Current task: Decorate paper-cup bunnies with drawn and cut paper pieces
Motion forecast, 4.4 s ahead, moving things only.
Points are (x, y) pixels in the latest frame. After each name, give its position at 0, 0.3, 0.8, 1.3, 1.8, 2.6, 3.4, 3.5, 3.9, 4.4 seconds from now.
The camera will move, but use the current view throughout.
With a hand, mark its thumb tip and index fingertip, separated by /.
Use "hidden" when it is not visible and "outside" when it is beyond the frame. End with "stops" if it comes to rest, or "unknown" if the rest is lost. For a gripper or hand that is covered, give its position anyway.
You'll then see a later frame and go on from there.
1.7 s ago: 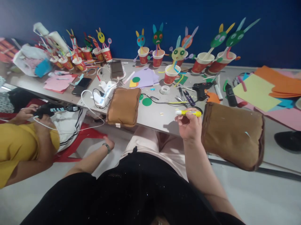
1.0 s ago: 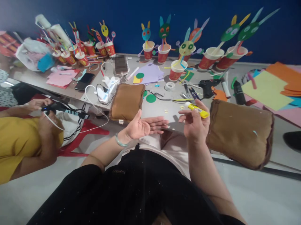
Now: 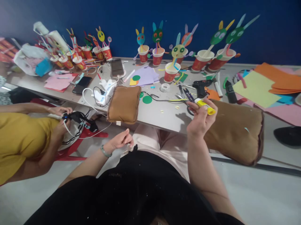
yellow marker pen: (205, 107) (197, 107) (195, 109) stops
left hand: (132, 129)/(129, 144) (125, 140)/(125, 139) (131, 129)/(131, 132) (154, 131)/(158, 126) (158, 109)/(160, 109) (160, 108)/(160, 110) (161, 108)/(161, 110) (160, 109)/(161, 109) (160, 111)/(161, 112) (161, 108)/(164, 109)
right hand: (204, 105)/(202, 101) (197, 106)/(195, 103) (194, 109)/(192, 105) stops

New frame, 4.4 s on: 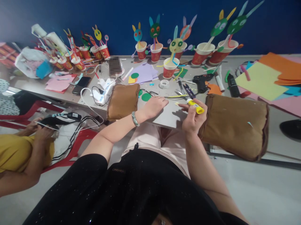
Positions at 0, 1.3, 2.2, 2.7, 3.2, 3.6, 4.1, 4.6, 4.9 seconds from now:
yellow marker pen: (195, 106) (201, 110) (202, 110) (197, 106) (195, 102) (194, 106) (192, 110) (185, 110) (190, 110)
small pale yellow paper circle: (177, 104) hidden (180, 102) (180, 105) (179, 103) (177, 106) (175, 110) stops
left hand: (161, 105)/(164, 106) (177, 100)/(178, 103) (179, 105)/(178, 104) (178, 107)/(177, 107) (178, 105)/(179, 101) (170, 106)/(173, 107) (169, 113)/(171, 112) (171, 123)/(170, 122) (178, 129)/(173, 117)
right hand: (193, 105)/(192, 101) (198, 107)/(199, 104) (198, 108)/(200, 105) (181, 107)/(194, 99) (179, 105)/(191, 95) (183, 110)/(190, 100) (182, 114)/(187, 103) (179, 116)/(179, 104) (182, 112)/(184, 103)

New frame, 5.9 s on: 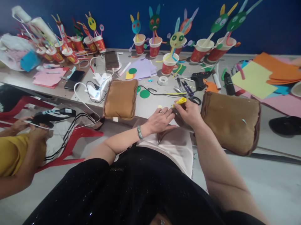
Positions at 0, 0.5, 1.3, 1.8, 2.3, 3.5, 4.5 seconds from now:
yellow marker pen: (181, 101) (179, 101) (178, 105) (179, 106) (180, 107) (182, 106) (186, 106)
left hand: (177, 126)/(171, 116) (177, 126)/(172, 116) (177, 126)/(172, 116) (177, 126)/(173, 115) (177, 126)/(173, 115) (176, 126)/(173, 115) (172, 115)/(172, 111)
right hand: (173, 103)/(173, 103) (172, 103)/(173, 102) (172, 107)/(174, 104) (174, 108)/(175, 105) (175, 108)/(177, 105) (175, 107)/(178, 104) (179, 106)/(183, 104)

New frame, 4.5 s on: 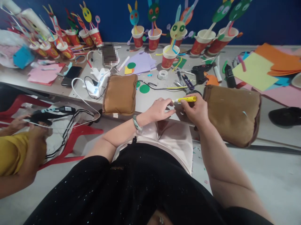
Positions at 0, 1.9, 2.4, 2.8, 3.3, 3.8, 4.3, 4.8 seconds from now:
yellow marker pen: (186, 99) hidden (175, 96) (168, 95) (166, 97) (170, 96) (168, 97) (163, 98)
small pale yellow paper circle: (171, 104) (173, 101) (173, 101) (160, 102) stops
left hand: (172, 110)/(172, 106) (158, 94)/(167, 89) (163, 113)/(159, 105) stops

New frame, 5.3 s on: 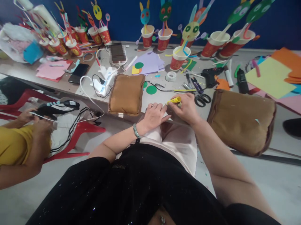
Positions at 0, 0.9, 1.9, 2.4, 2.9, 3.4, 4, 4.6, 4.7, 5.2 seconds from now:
yellow marker pen: (174, 100) (158, 98) (179, 98) (175, 100) (175, 102) (179, 99) (179, 99) (176, 101) stops
left hand: (171, 115)/(164, 108) (172, 112)/(167, 101) (170, 115)/(165, 107) stops
right hand: (168, 102)/(170, 100) (148, 102)/(154, 100) (173, 99)/(175, 99) (169, 102)/(170, 101) (169, 103)/(170, 101) (173, 100)/(174, 98) (173, 100)/(174, 97) (170, 102)/(170, 99) stops

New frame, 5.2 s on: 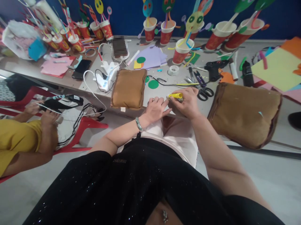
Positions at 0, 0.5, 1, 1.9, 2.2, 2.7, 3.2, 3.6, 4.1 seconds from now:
yellow marker pen: (176, 96) (178, 94) (177, 96) (177, 96) (176, 96) (178, 95) (182, 94) (182, 93) (188, 89)
right hand: (170, 97)/(171, 95) (172, 96)/(173, 93) (172, 97)/(172, 94) (171, 97)/(172, 95) (171, 98)/(171, 96) (172, 96)/(173, 94) (175, 94)/(176, 92) (175, 94)/(177, 93) (181, 93)/(180, 85)

